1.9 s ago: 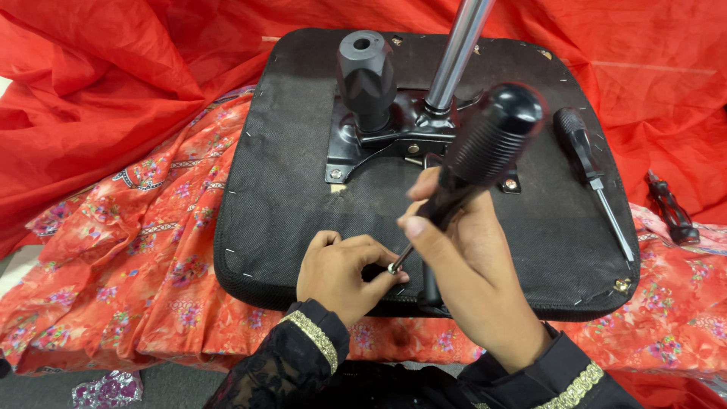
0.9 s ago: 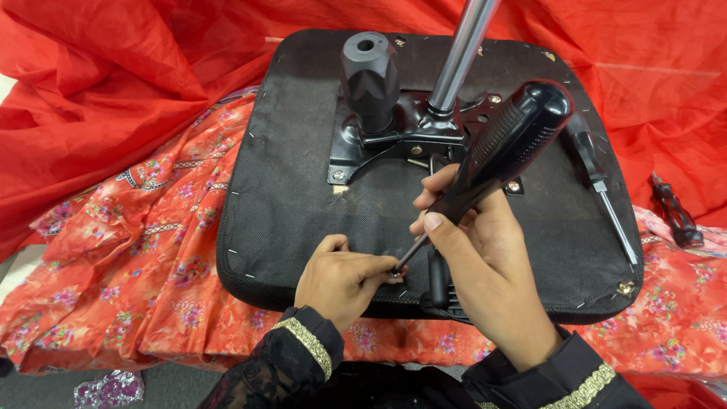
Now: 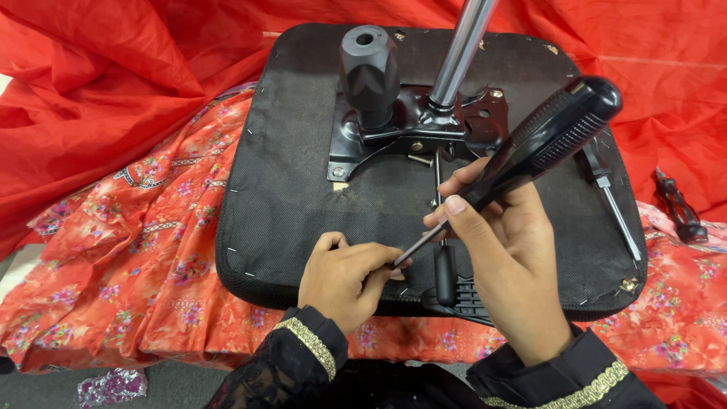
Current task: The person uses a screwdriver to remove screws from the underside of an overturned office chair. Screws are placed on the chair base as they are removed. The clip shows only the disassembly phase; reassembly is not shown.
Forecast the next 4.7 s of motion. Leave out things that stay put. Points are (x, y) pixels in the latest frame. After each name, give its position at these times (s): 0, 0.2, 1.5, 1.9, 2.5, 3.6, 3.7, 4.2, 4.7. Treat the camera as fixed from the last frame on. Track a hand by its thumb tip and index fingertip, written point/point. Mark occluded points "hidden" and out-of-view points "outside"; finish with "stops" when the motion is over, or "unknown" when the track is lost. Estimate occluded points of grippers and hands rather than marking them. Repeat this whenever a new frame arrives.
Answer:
large black-handled screwdriver: (513, 166) (519, 162) (712, 184) outside (682, 208) (672, 209) (664, 208) (605, 188) (634, 203)
silver screw: (393, 268) (389, 258) (370, 203) stops
left hand: (391, 269)/(399, 264) (407, 271)/(394, 258) (394, 236)/(400, 217) (498, 228)/(501, 213) (506, 278)/(469, 255) stops
right hand: (454, 202)/(459, 176) (459, 200)/(464, 174) (715, 168)/(683, 171) (687, 199)/(688, 194) (627, 219)/(623, 209) (606, 230)/(604, 215) (602, 228)/(600, 213) (559, 223)/(555, 212) (577, 233)/(573, 216)

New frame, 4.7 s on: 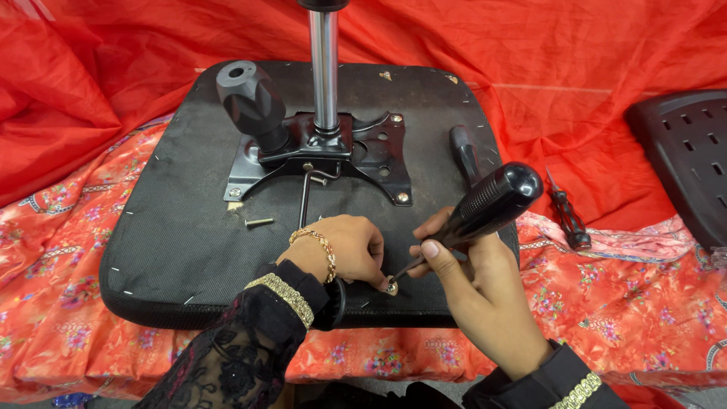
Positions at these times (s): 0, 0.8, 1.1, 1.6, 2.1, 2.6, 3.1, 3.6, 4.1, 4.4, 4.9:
large black-handled screwdriver: (471, 218) (427, 210) (413, 209) (407, 195) (427, 203) (462, 202) (460, 201) (445, 204) (440, 205) (411, 188) (428, 197)
left hand: (387, 291)/(366, 275) (391, 261)/(382, 253) (377, 210)/(429, 146) (444, 222)/(417, 163) (439, 238)/(469, 148) (373, 277)/(377, 260) (379, 288)/(368, 267) (392, 230)/(432, 174) (471, 249)/(460, 179) (471, 221)/(448, 168) (457, 234)/(441, 174)
right hand: (426, 246)/(425, 231) (396, 252)/(396, 238) (394, 258)/(394, 243) (391, 253)/(408, 249) (403, 264)/(397, 244) (419, 242)/(432, 215) (413, 239)/(429, 220) (402, 252)/(416, 223) (391, 261)/(396, 243) (384, 256)/(403, 244) (396, 244)/(403, 225)

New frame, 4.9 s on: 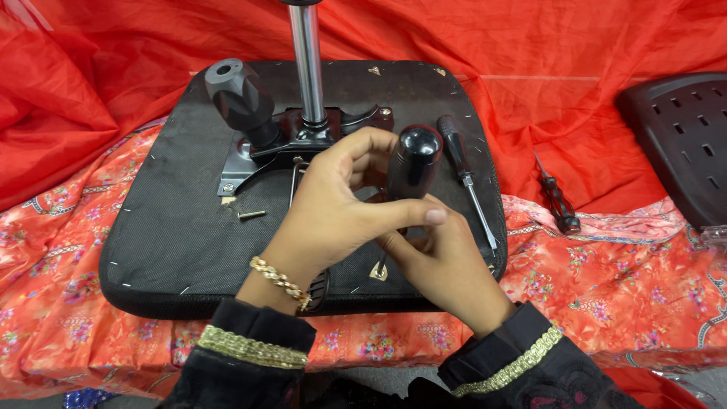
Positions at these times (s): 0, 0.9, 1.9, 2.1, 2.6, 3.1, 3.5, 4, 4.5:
large black-handled screwdriver: (407, 182) (402, 173) (415, 178) (411, 176) (389, 170) (386, 167) (396, 170) (370, 177) (379, 166)
left hand: (432, 213)/(416, 157) (389, 180)/(394, 130) (370, 255)/(374, 225) (364, 275)/(371, 256) (382, 280)/(372, 273) (378, 278)/(374, 270) (374, 277)/(374, 266) (379, 280)/(378, 269) (386, 283)/(372, 272)
right hand: (380, 229)/(387, 211) (397, 210)/(389, 180) (379, 216)/(388, 180) (380, 209)/(387, 177) (378, 212)/(372, 175) (372, 205)/(379, 155) (368, 205)/(375, 172) (344, 218)/(346, 188) (364, 209)/(359, 174)

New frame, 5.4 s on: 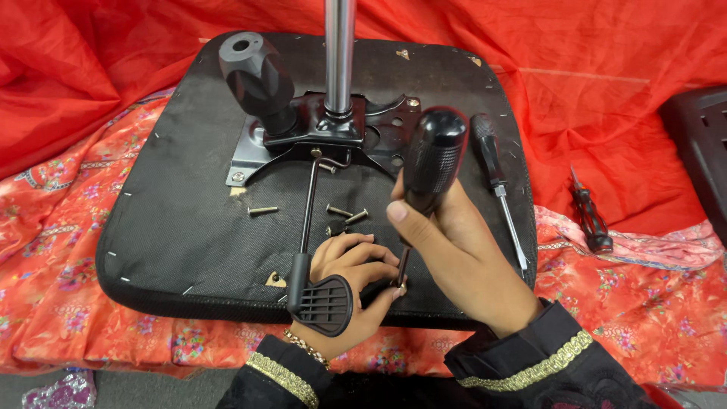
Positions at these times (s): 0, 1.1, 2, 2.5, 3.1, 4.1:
large black-handled screwdriver: (426, 176) (462, 188) (428, 184) (434, 179) (431, 181) (439, 178)
left hand: (399, 290)/(397, 276) (402, 289)/(392, 263) (464, 217)/(429, 152) (473, 210)/(447, 142) (461, 203)/(459, 121) (461, 214)/(456, 116)
right hand: (395, 211)/(393, 192) (427, 222)/(429, 172) (411, 232)/(415, 159) (399, 240)/(401, 172) (414, 244)/(421, 166) (423, 255)/(414, 183)

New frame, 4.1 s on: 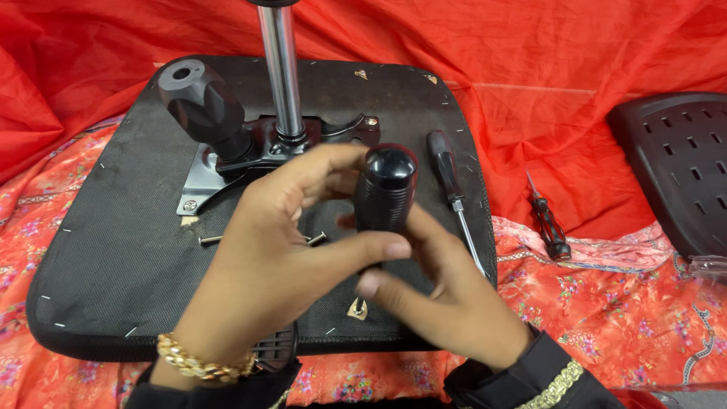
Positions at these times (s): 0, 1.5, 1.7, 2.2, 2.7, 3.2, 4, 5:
large black-handled screwdriver: (382, 207) (399, 207) (389, 223) (411, 235) (401, 226) (403, 222) (383, 232) (376, 206)
left hand: (403, 245)/(392, 147) (413, 262)/(406, 161) (446, 261)/(420, 173) (450, 281)/(428, 219) (426, 271)/(418, 199) (420, 272)/(415, 189) (436, 266)/(414, 192) (388, 232)/(389, 141)
right hand: (371, 286)/(362, 211) (386, 277)/(366, 232) (373, 290)/(355, 236) (386, 295)/(370, 256) (380, 294)/(366, 230) (387, 294)/(371, 251) (362, 289)/(356, 229) (378, 255)/(363, 197)

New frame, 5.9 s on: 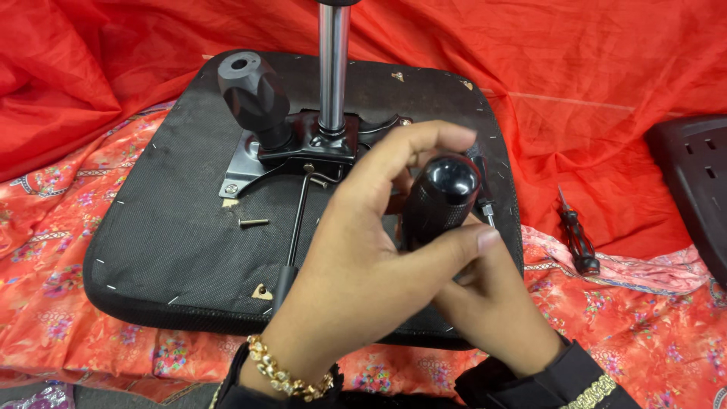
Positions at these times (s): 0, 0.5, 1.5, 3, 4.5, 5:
large black-handled screwdriver: (435, 210) (427, 204) (430, 188) (432, 193) (408, 196) (421, 191)
left hand: (491, 241)/(469, 146) (491, 234)/(451, 155) (471, 208)/(447, 121) (447, 206)/(443, 136) (381, 309)/(374, 300) (380, 307)/(385, 298)
right hand: (409, 262)/(415, 227) (398, 267)/(409, 186) (411, 262)/(412, 200) (416, 237)/(426, 169) (405, 204)/(431, 112) (396, 208)/(433, 112)

